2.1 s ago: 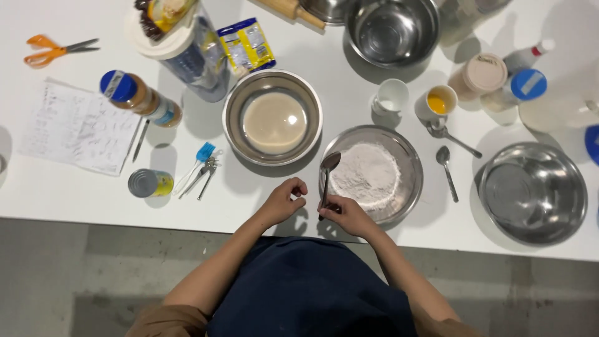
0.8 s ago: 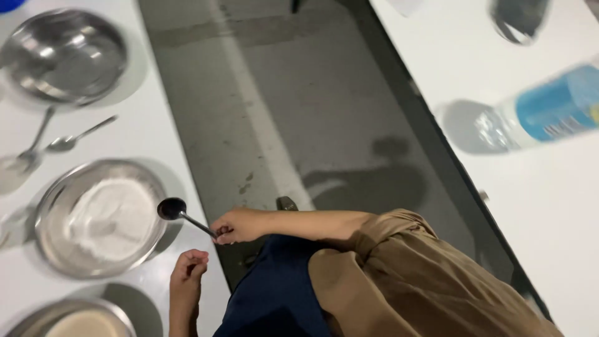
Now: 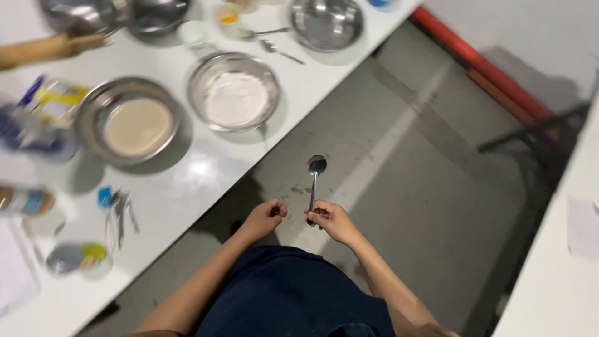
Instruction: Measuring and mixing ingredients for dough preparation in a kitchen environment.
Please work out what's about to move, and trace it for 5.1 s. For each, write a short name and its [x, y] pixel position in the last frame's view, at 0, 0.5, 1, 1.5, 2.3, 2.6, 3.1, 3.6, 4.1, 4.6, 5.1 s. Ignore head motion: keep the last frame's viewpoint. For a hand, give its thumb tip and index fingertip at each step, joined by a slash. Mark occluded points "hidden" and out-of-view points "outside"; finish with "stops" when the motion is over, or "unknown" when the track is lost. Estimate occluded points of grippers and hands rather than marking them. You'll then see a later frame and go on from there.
large metal spoon: [314, 186] [279, 140] [301, 38] outside outside outside outside outside [233, 32] [214, 105] [218, 116]
clear rectangular plastic container: outside outside outside outside outside outside outside [229, 67] [192, 128] [190, 130] [186, 129]
blue-rimmed clip lid with label: hidden hidden hidden outside outside outside outside [220, 50] [181, 120] [173, 120] [172, 121]
gold foil yeast packet: hidden hidden hidden hidden outside outside outside [235, 79] [200, 130] [197, 132] [192, 131]
left hand: [282, 217]/[284, 212] [255, 215]/[256, 207] [214, 121]/[210, 118] outside outside outside outside [236, 86]/[210, 97] [200, 146]/[188, 150] [193, 145]/[188, 146] [179, 139]/[158, 143]
right hand: [310, 213]/[307, 211] [297, 171]/[291, 170] [328, 30]/[325, 33] outside outside outside outside [247, 66]/[250, 72] [200, 117]/[209, 120] [200, 117]/[209, 126] [207, 113]/[226, 120]

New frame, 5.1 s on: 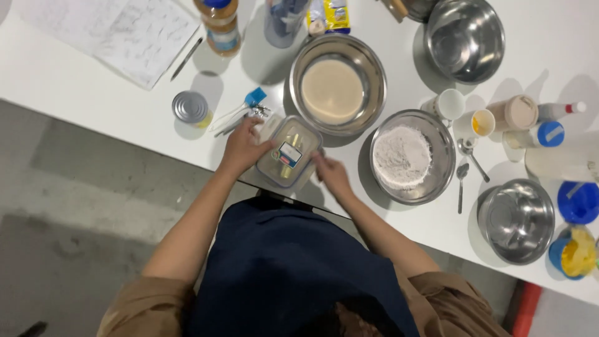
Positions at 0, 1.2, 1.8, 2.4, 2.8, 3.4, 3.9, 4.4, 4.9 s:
large metal spoon: [320, 165] hidden [338, 136] [325, 150] [298, 170] [302, 187] [304, 177] [312, 173] [314, 170]
clear rectangular plastic container: [289, 156] [283, 182] [283, 182] [283, 182] [274, 169] stops
blue-rimmed clip lid with label: [289, 153] [289, 176] [98, 166] [122, 140] stops
gold foil yeast packet: [291, 154] hidden [267, 169] [267, 169] [267, 169] [282, 165] [278, 163] [278, 164] [284, 167]
left hand: [275, 148]/[259, 129] [263, 183]/[255, 185] [111, 179]/[103, 179] [202, 155]/[196, 142] [260, 157]/[258, 149] [266, 175]/[263, 157] [262, 172]/[255, 154] [256, 141]/[252, 135] [271, 164]/[268, 144]
right hand: [317, 154]/[321, 174] [316, 127]/[314, 126] [345, 114]/[334, 132] [340, 138]/[329, 144] [314, 159]/[314, 162] [304, 188]/[307, 182] [305, 180]/[302, 175] [324, 165]/[316, 170] [334, 163]/[322, 168]

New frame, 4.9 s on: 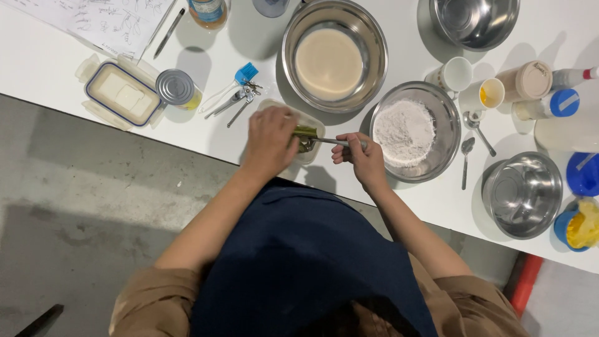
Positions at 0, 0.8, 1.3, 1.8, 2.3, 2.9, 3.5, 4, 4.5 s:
large metal spoon: [329, 141] [333, 144] [321, 139] [328, 136] [332, 138] [335, 141] [335, 147] [356, 127] [375, 85]
clear rectangular plastic container: [290, 132] [291, 132] [289, 129] [287, 132] [288, 131] [289, 131] [287, 132] [288, 121] [289, 120]
gold foil yeast packet: [299, 136] [302, 137] [302, 133] [300, 126] [299, 126] [300, 126] [297, 125] [302, 118] [303, 119]
left hand: [286, 132]/[285, 110] [301, 136]/[302, 119] [296, 138]/[295, 129] [299, 138]/[295, 123] [300, 138]/[294, 123] [302, 139]/[296, 123] [299, 137]/[293, 122] [296, 126]/[291, 116] [293, 127]/[290, 116]
right hand: [352, 134]/[338, 140] [358, 137]/[344, 142] [338, 131]/[329, 137] [347, 129]/[334, 135] [355, 136]/[341, 138] [362, 141]/[347, 143] [367, 148]/[353, 150] [392, 135]/[375, 135] [399, 91]/[387, 91]

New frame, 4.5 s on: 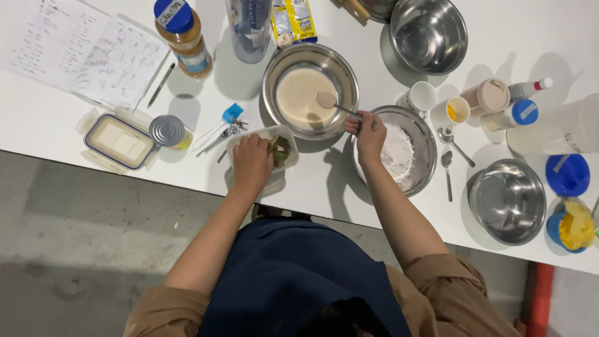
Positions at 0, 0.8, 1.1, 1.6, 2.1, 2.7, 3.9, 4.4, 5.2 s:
large metal spoon: [344, 109] [346, 153] [340, 187] [328, 173] [329, 176] stops
clear rectangular plastic container: [264, 152] [262, 168] [262, 168] [262, 168] [262, 168] [268, 165] [268, 169] [272, 167] [271, 181]
blue-rimmed clip lid with label: [119, 140] [119, 140] [127, 149] [90, 176] [256, 194] [263, 162] [268, 159] [273, 158] [273, 167]
gold foil yeast packet: [277, 150] [262, 167] [262, 167] [262, 167] [262, 167] [270, 163] [273, 166] [273, 164] hidden
left hand: [272, 156]/[267, 147] [116, 170]/[92, 169] [145, 165]/[124, 179] [110, 197]/[87, 195] [250, 218]/[263, 212] [248, 175]/[228, 168] [243, 174]/[233, 159] [241, 156]/[238, 150] [274, 201]/[266, 150]
right hand: [367, 112]/[357, 113] [374, 158]/[364, 156] [361, 195]/[353, 191] [333, 190]/[335, 176] [296, 180]/[291, 160] [285, 145]/[291, 140] [292, 145]/[286, 135] [289, 140]/[285, 138] [270, 166]/[270, 143]

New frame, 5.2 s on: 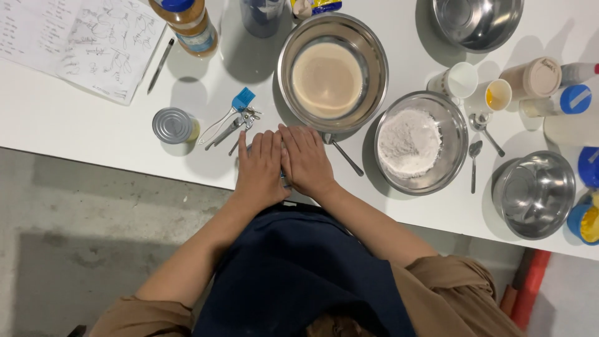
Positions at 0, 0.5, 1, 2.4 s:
clear rectangular plastic container: [284, 168] [286, 173] [292, 178] outside
blue-rimmed clip lid with label: [284, 166] [284, 172] [290, 177] outside
left hand: [288, 186]/[276, 132] [288, 199]/[278, 154] [296, 205]/[288, 157] [386, 2]/outside
right hand: [282, 151]/[281, 125] [288, 156]/[289, 136] [296, 150]/[290, 143] [525, 103]/[518, 103]

